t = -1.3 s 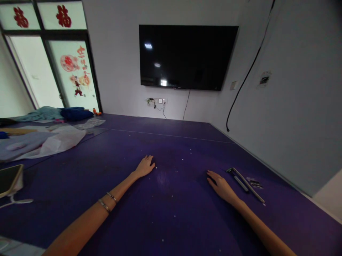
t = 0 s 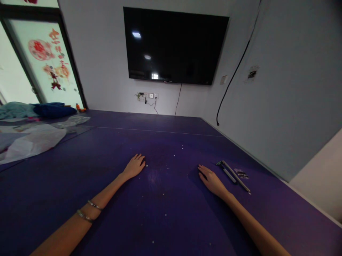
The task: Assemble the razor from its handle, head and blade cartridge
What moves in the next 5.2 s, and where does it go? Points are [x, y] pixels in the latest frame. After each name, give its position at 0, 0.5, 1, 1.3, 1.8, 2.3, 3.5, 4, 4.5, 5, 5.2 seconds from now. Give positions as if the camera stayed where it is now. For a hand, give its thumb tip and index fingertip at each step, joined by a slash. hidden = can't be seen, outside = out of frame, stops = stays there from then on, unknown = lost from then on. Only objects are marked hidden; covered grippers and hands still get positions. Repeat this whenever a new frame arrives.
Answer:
black and silver razor: [228, 174] [227, 172] [226, 171] [225, 170] [225, 169] [199, 155] [165, 169] [163, 169] [163, 168] stops
left hand: [145, 162]/[144, 157] [144, 162]/[144, 157] [144, 162]/[143, 157] [144, 162]/[144, 157] [143, 161]/[143, 157] [176, 164]/[175, 170] [167, 166]/[163, 170] stops
right hand: [199, 174]/[196, 168] [213, 168]/[208, 163] [229, 173]/[228, 174] [232, 176]/[228, 177] [229, 174]/[228, 175] [202, 161]/[199, 161] [212, 172]/[208, 174] [228, 172]/[225, 174] [237, 174]/[237, 177] [235, 177]/[237, 181] [230, 175]/[233, 179]

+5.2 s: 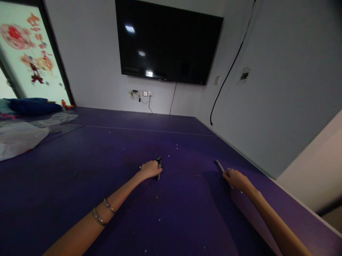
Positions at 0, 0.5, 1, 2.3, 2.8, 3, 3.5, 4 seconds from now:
long white toothbrush: [225, 174] [180, 174] [168, 171] stops
blade cartridge pack: [234, 173] [234, 173] [234, 173] [234, 173] [234, 171] [223, 169] [198, 165] [176, 167]
left hand: [162, 170]/[157, 172] [162, 167]/[157, 172] [162, 169]/[158, 171] [153, 158]/[151, 166] [154, 159]/[152, 168] [154, 159]/[152, 168] stops
right hand: [223, 174]/[226, 178] [179, 172]/[181, 176] [167, 170]/[169, 171] [241, 174]/[231, 164] [234, 172]/[230, 166] unknown

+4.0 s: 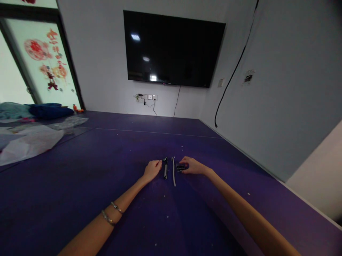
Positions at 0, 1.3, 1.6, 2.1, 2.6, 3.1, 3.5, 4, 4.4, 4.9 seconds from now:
left hand: [162, 160]/[160, 170] [161, 161]/[161, 170] [160, 160]/[160, 169] [149, 159]/[150, 157] [149, 161]/[147, 158] [149, 161]/[148, 158] [149, 161]/[147, 158] [149, 161]/[148, 157] [149, 162]/[148, 158] [167, 165]/[161, 165]
right hand: [183, 172]/[178, 165] [183, 173]/[179, 163] [188, 172]/[185, 162] [195, 169]/[191, 166] [195, 170]/[190, 166] [187, 172]/[186, 161] [184, 172]/[182, 162] [197, 166]/[196, 159] [199, 167]/[198, 163] [199, 167]/[198, 163]

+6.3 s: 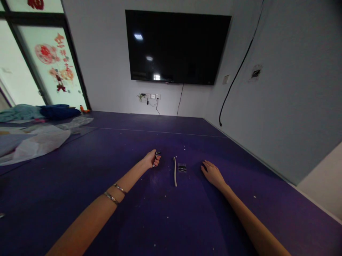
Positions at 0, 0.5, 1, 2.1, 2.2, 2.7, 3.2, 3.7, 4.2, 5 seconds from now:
black and silver razor: [156, 157] [156, 161] [155, 161] [166, 163] [167, 162] [160, 156] [162, 157] [163, 158] [164, 155] [171, 156]
long white toothbrush: [175, 171] [175, 171] [175, 171] [175, 171] [175, 171] [175, 171] [175, 171] [175, 170] [190, 145] [191, 144]
small razor head cover: hidden hidden hidden [170, 155] [171, 154] [167, 162] [169, 168] [169, 168] [169, 168] hidden
left hand: [157, 151]/[160, 155] [160, 153]/[159, 158] [159, 154]/[158, 160] [169, 159]/[167, 169] [168, 159]/[167, 169] [162, 152]/[163, 161] [163, 152]/[164, 162] [164, 154]/[165, 163] [164, 153]/[169, 157] [176, 158]/[175, 157]

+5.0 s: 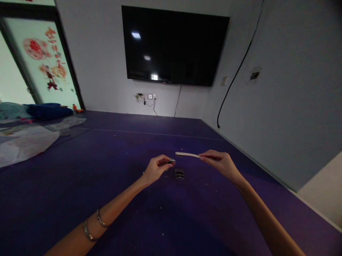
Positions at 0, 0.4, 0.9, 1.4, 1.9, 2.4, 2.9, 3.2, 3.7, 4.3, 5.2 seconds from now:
black and silver razor: [168, 162] [169, 166] [170, 168] stops
long white toothbrush: [190, 154] [184, 160] [184, 162] [184, 163] [187, 161] [186, 162] [186, 163] [186, 163] [188, 161] [188, 162] [188, 166]
left hand: [172, 165]/[172, 163] [173, 168]/[171, 167] [174, 171]/[173, 170] [175, 172]/[173, 170] stops
right hand: [202, 159]/[199, 158] [198, 161]/[194, 159] [196, 163]/[194, 161] [196, 163]/[193, 163] [199, 163]/[195, 163] [198, 164]/[195, 163] [197, 165]/[195, 164] [198, 165]/[195, 164] [198, 164]/[196, 163] [199, 164]/[196, 163] [198, 167]/[196, 166]

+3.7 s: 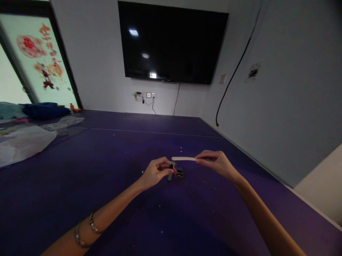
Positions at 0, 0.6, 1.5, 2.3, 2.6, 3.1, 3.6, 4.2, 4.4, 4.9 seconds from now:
long white toothbrush: [185, 159] [186, 159] [186, 164] [187, 162] [185, 162] [181, 166] [184, 161] [184, 164] [186, 161] [187, 164]

